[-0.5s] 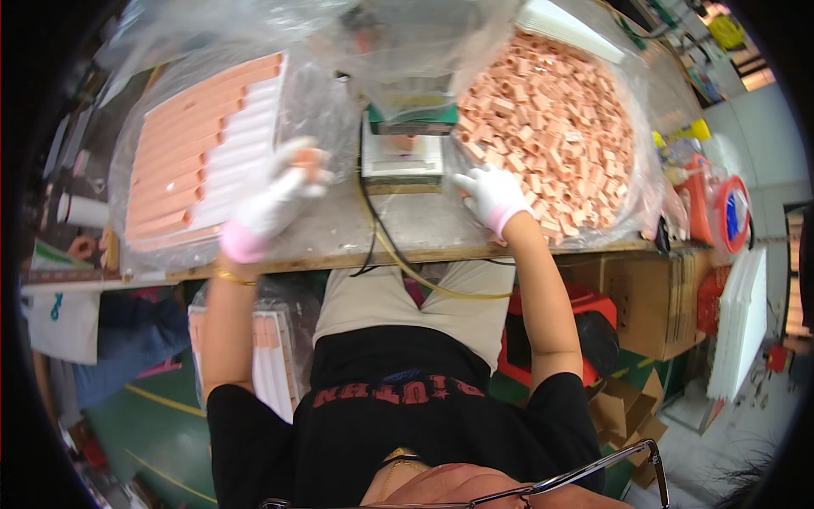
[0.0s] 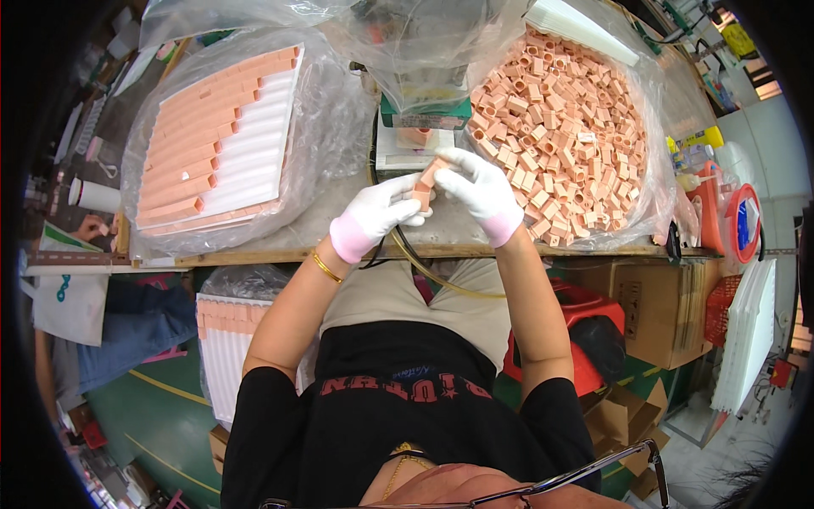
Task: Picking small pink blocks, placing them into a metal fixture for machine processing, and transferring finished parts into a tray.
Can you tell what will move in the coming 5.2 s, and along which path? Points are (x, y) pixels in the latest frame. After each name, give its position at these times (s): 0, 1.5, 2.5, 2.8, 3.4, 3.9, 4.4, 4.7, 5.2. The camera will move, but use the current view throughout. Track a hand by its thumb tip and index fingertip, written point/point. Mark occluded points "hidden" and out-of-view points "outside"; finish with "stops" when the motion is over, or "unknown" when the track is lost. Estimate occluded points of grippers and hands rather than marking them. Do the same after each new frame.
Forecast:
small pink blocks: (422, 191) (227, 129) hidden hidden hidden hidden hidden hidden hidden
row of small pink blocks: (412, 136) (412, 136) (412, 136) (412, 136) (393, 129) (400, 149) (401, 203) (401, 207) (362, 255)
small hollow pink block: hidden (511, 236) (433, 190) (436, 138) (440, 137) (437, 154) (440, 206) (440, 209) (431, 228)
left hand: (416, 199)/(426, 179) (221, 130)/(230, 114) (419, 210)/(421, 164) (386, 148)/(368, 116) (397, 139)/(382, 103) (406, 163)/(399, 137) (411, 211)/(420, 194) (414, 215)/(424, 198) (376, 261)/(381, 240)
right hand: (440, 176)/(435, 155) (510, 243)/(509, 223) (429, 210)/(436, 180) (437, 151)/(446, 135) (420, 136)/(429, 122) (428, 170)/(430, 152) (435, 215)/(433, 203) (437, 218)/(435, 209) (430, 233)/(428, 233)

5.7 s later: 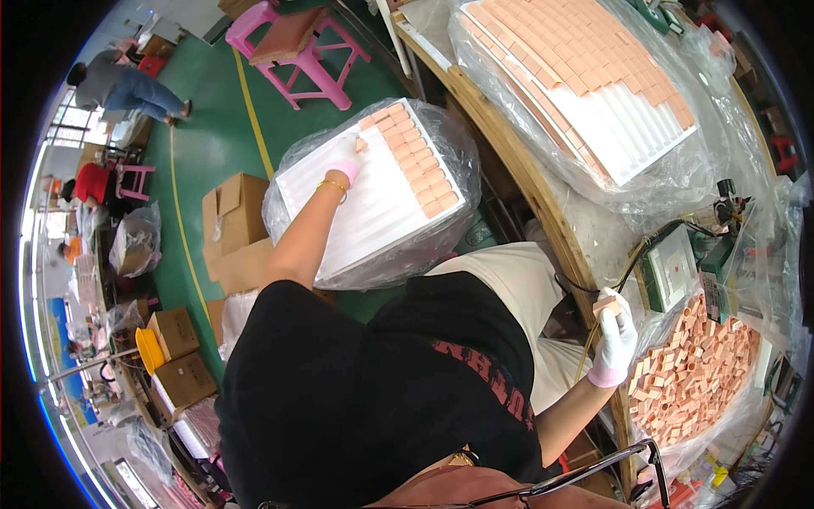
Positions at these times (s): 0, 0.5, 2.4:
row of small pink blocks: (361, 144) (371, 129) hidden
left hand: (362, 152)/(362, 139) (400, 156)/(392, 133) (407, 101)/(393, 87)
right hand: (605, 310)/(607, 294) (597, 308)/(598, 295) (551, 298)/(569, 276)

